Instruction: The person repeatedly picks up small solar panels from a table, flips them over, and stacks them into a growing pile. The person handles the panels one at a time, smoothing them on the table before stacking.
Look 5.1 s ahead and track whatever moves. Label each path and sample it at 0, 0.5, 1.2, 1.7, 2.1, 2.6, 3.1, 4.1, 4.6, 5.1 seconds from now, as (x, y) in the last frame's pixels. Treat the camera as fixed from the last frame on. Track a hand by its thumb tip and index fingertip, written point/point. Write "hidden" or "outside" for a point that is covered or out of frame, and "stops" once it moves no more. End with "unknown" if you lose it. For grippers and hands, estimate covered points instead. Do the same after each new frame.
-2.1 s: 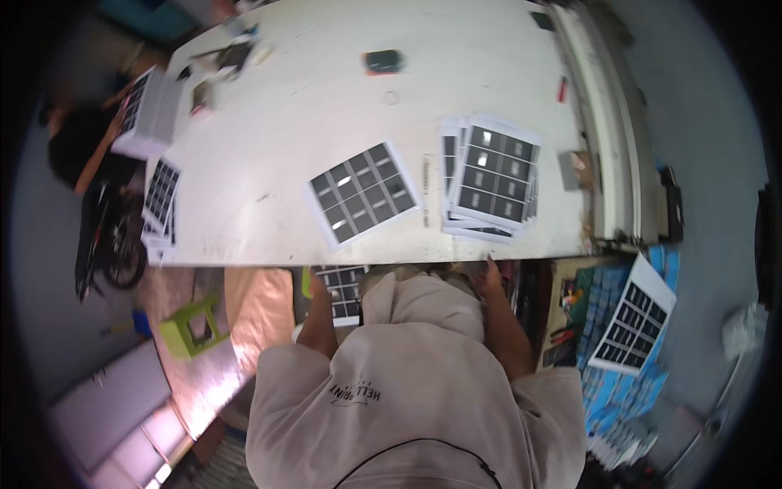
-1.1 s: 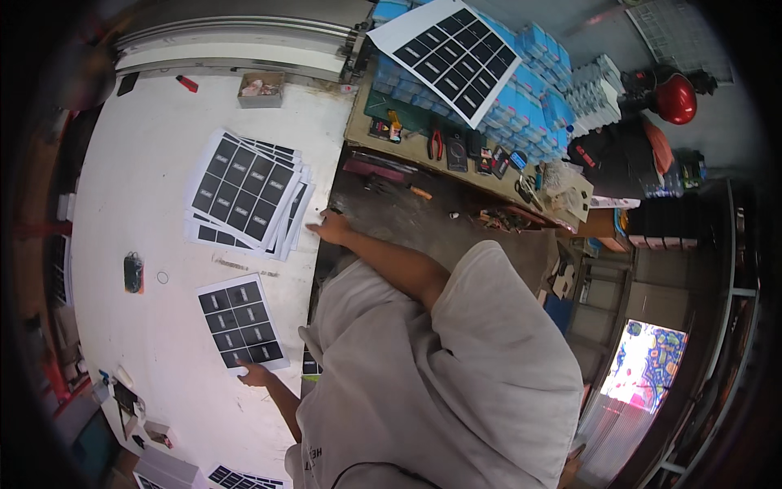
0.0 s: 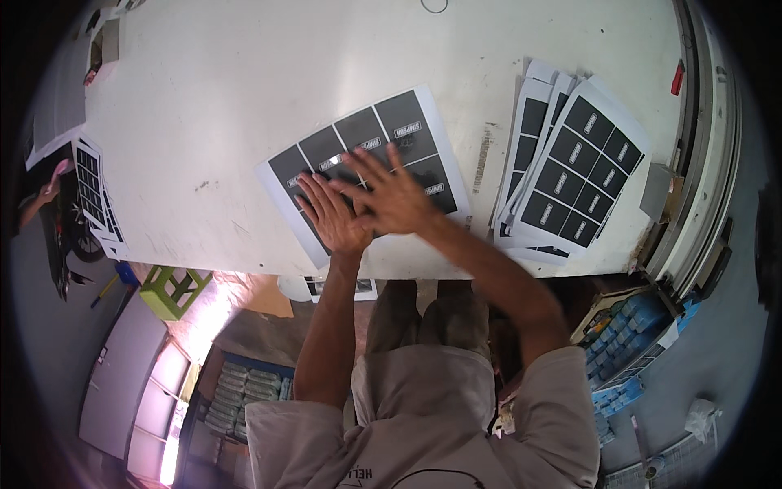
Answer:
left hand: (357, 193)/(314, 177) (361, 194)/(319, 175) (362, 191)/(317, 176) (363, 191)/(317, 176) (363, 193)/(317, 178) (363, 188)/(316, 173) (367, 189)/(325, 173) (370, 193)/(327, 175) stops
right hand: (352, 217)/(341, 169) (372, 198)/(360, 160) (436, 69)/(452, 29) (373, 86)/(376, 43) (403, 116)/(397, 77) (403, 144)/(411, 107) (424, 225)/(427, 189) (418, 248)/(436, 214) (434, 223)/(456, 190) (395, 178)/(406, 134)

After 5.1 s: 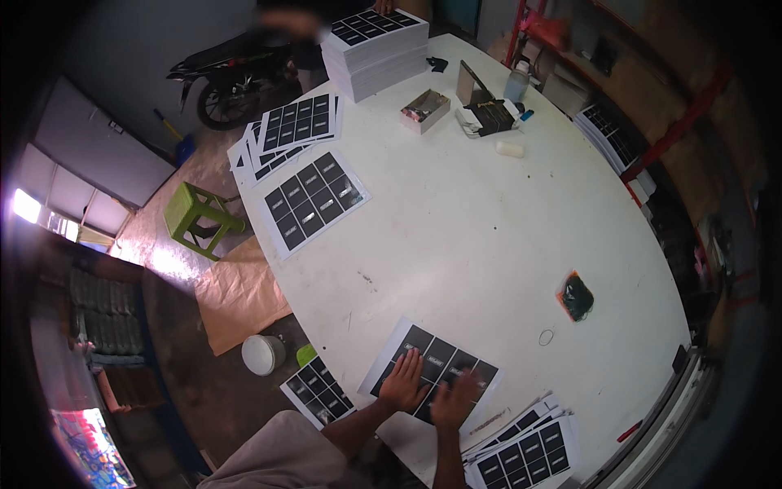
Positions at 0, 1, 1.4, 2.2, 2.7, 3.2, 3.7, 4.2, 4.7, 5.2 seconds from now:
black eight-panel printed sheet: (436, 379) (433, 384) (433, 386) (434, 388) (471, 482) (516, 469) (529, 463) (530, 465) (535, 463) (535, 460)
right hand: (445, 390)/(471, 376) (456, 384)/(477, 365) (449, 383)/(467, 361) (467, 376)/(476, 373) outside (507, 488)/(514, 485) (517, 460)/(543, 456) (550, 443)/(572, 444) (534, 418)/(559, 406) (550, 420)/(578, 414)

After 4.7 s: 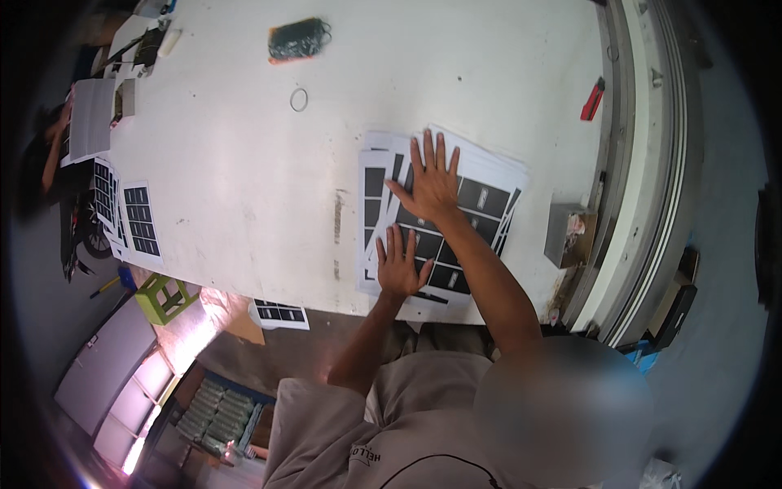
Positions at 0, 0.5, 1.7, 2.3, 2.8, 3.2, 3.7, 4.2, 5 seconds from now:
black eight-panel printed sheet: (451, 224) (433, 227) (374, 286) stops
left hand: (431, 259)/(409, 229) (429, 258)/(404, 229) (295, 286)/(303, 264) (250, 273)/(263, 253) (253, 243)/(261, 271) (260, 238)/(264, 261) (262, 239)/(268, 267) (260, 245)/(268, 271) (246, 244)/(263, 267)
right hand: (397, 173)/(423, 135) (435, 155)/(472, 123) (488, 282)/(500, 274) (393, 259)/(411, 240) (359, 251)/(375, 228) (349, 242)/(368, 219) (350, 243)/(370, 220) (358, 247)/(381, 223) (402, 265)/(425, 238)

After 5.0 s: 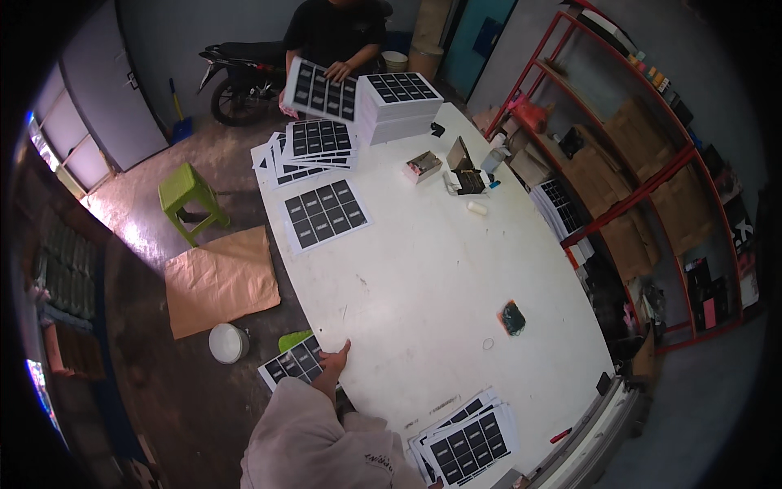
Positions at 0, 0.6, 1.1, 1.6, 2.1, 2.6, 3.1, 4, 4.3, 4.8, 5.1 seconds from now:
black eight-panel printed sheet: (468, 446) (468, 446) (468, 446) (468, 446) (468, 446) (468, 446) (468, 446) (468, 446) (468, 446) (468, 446) (490, 452)
left hand: (351, 340)/(319, 353) (347, 340)/(314, 351) (345, 341)/(311, 349) (343, 342)/(313, 350) (352, 342)/(314, 350) (348, 343)/(314, 352) (351, 342)/(316, 352) (349, 342)/(315, 351) (338, 332)/(316, 339) (427, 393)/(417, 377) (463, 400)/(443, 380)
right hand: (420, 446)/(442, 443) (424, 475)/(438, 468) (505, 406)/(498, 405) outside outside outside/(499, 469) outside/(481, 466) (422, 446)/(436, 443) (417, 455)/(430, 454) (457, 478)/(452, 484) (488, 445)/(484, 455)

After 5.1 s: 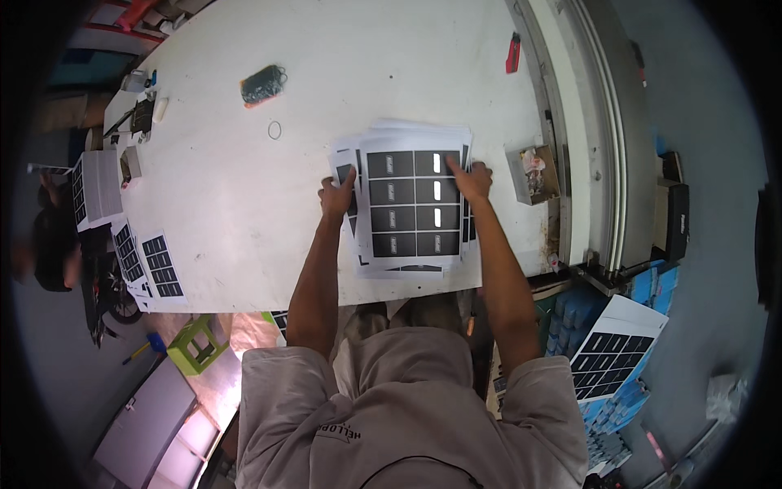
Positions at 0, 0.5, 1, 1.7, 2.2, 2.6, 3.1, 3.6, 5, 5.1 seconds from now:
black eight-panel printed sheet: (414, 203) (399, 207) (410, 211) (405, 207) (422, 220) (461, 261) stops
loose stack of printed sheets: (357, 203) (415, 201) (420, 198) (412, 200) (442, 228) (492, 283) stops
black sixteen-panel printed sheet: (613, 355) (613, 355) (613, 355) (613, 355) (613, 355) (591, 348) (582, 350) (656, 368) (511, 162) (450, 161)
black sixteen-panel printed sheet: hidden hidden hidden hidden hidden hidden hidden (562, 360) (593, 354) (593, 351)
left hand: (356, 172)/(330, 179) (366, 227)/(338, 229) (359, 169)/(334, 178) (367, 236)/(346, 243) (363, 239)/(341, 233) (332, 221)/(313, 221) (355, 215)/(336, 220) (423, 193)/(405, 181) (393, 174)/(382, 167) (332, 185)/(323, 176)
right hand: (450, 163)/(476, 166) (430, 221)/(459, 212) (437, 163)/(459, 167) (425, 245)/(456, 235) (455, 258)/(484, 244) (592, 376)/(578, 401) (584, 388)/(576, 400) (643, 417)/(645, 411) (595, 372)/(580, 384) (594, 371)/(579, 379)

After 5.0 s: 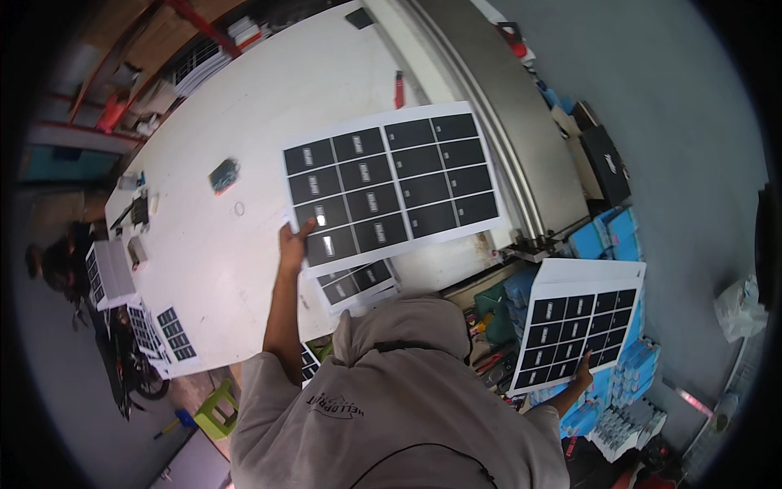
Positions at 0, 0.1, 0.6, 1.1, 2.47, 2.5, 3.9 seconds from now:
black sixteen-panel printed sheet: (391, 186) (333, 203) (332, 253) (338, 236) hidden hidden hidden
black sixteen-panel printed sheet: (582, 330) (580, 327) (629, 320) (590, 131) (326, 255) (331, 254) hidden
black sixteen-panel printed sheet: hidden hidden (538, 341) (538, 341) (648, 306) (660, 299) (366, 202)
black sixteen-panel printed sheet: hidden hidden hidden hidden (550, 336) (550, 336) (581, 327)
left hand: (307, 226)/(304, 223) (263, 242)/(260, 238) (316, 275)/(298, 279) (402, 195)/(383, 180) (306, 280)/(287, 281) (312, 276)/(286, 278) (292, 233)/(287, 229)
right hand: (592, 346)/(585, 364) (590, 346)/(582, 360) (653, 366)/(653, 371) (615, 175)/(611, 177) (668, 352)/(666, 363) (675, 348)/(673, 358) (584, 355)/(584, 381)

